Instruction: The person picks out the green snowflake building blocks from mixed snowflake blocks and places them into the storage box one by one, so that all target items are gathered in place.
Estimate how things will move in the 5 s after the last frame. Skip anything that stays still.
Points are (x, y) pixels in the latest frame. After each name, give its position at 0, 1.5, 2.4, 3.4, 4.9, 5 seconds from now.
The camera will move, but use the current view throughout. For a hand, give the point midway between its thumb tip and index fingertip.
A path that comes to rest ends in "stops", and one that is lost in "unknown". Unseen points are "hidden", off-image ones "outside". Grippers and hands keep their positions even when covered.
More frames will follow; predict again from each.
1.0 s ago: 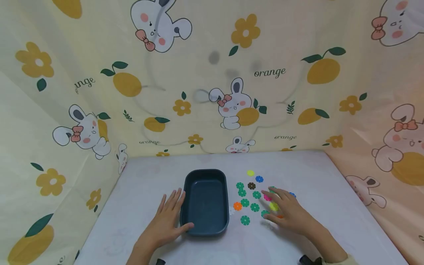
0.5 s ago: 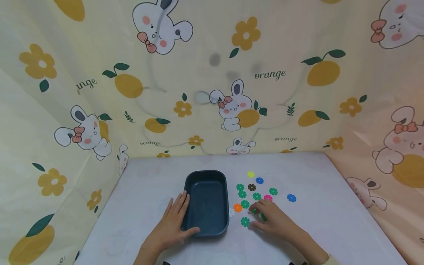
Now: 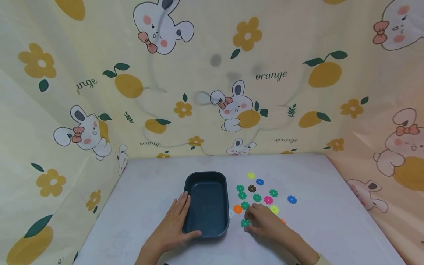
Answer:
green snowflake block: (245, 223) (214, 203) (196, 219) stops
right hand: (248, 225) (219, 200) (202, 214) (218, 196) (251, 201) (250, 199)

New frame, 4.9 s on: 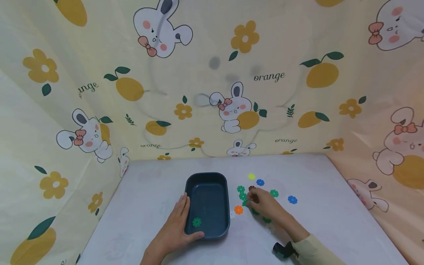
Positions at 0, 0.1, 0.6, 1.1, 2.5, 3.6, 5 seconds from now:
green snowflake block: (246, 202) (245, 200) (230, 189) (207, 195) (198, 211) stops
green snowflake block: (255, 211) (255, 211) (255, 211) (255, 211) (255, 211) (255, 211) (247, 201)
right hand: (251, 202) (250, 199) (236, 187) (214, 192) (203, 199) (255, 203) (252, 199)

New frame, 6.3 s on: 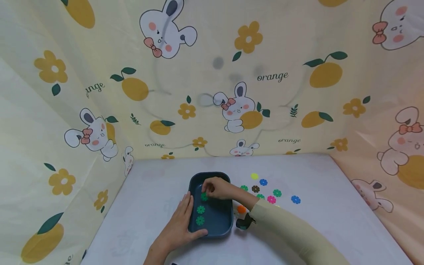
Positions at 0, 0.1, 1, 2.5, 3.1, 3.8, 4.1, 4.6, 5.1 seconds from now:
green snowflake block: hidden hidden hidden (246, 195) (243, 188) (217, 183) (207, 188) (204, 191) (202, 192)
right hand: (209, 194) (209, 194) (211, 191) (251, 196) (249, 185) (222, 181) (212, 185) (210, 187) (208, 188)

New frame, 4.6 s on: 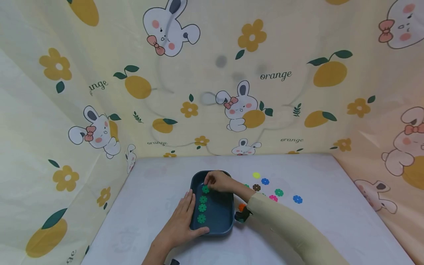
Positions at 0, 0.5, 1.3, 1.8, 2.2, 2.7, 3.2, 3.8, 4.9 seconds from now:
green snowflake block: (272, 217) (272, 217) (272, 217) (272, 217) (272, 217) (271, 217) (262, 211) (234, 192) (212, 215)
right hand: (211, 186) (210, 187) (227, 176) (258, 191) (271, 208) (274, 217) (265, 206) (239, 190) (215, 211)

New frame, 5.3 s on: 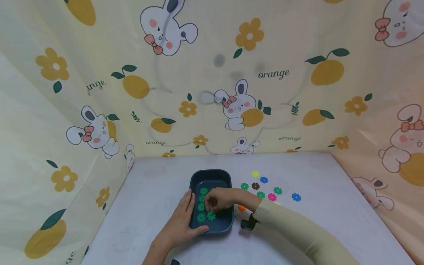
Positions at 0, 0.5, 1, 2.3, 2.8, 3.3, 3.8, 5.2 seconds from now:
green snowflake block: (261, 194) (261, 194) hidden (259, 195) (257, 194) (246, 187) (223, 187) (212, 208)
right hand: (214, 211) (213, 203) (235, 189) (264, 195) (261, 195) (251, 186) (227, 184) (213, 200)

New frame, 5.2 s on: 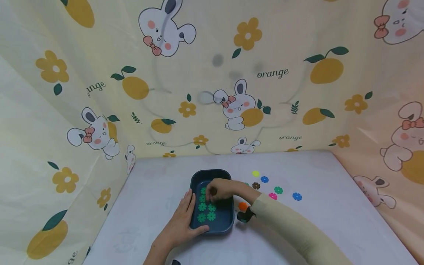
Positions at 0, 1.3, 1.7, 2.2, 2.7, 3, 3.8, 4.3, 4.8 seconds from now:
green snowflake block: hidden (245, 186) (245, 186) (244, 188) (237, 178) (226, 180) (210, 195) (211, 198) (211, 199)
right hand: (214, 200) (248, 182) (249, 185) (250, 185) (242, 177) (231, 178) (214, 192) stops

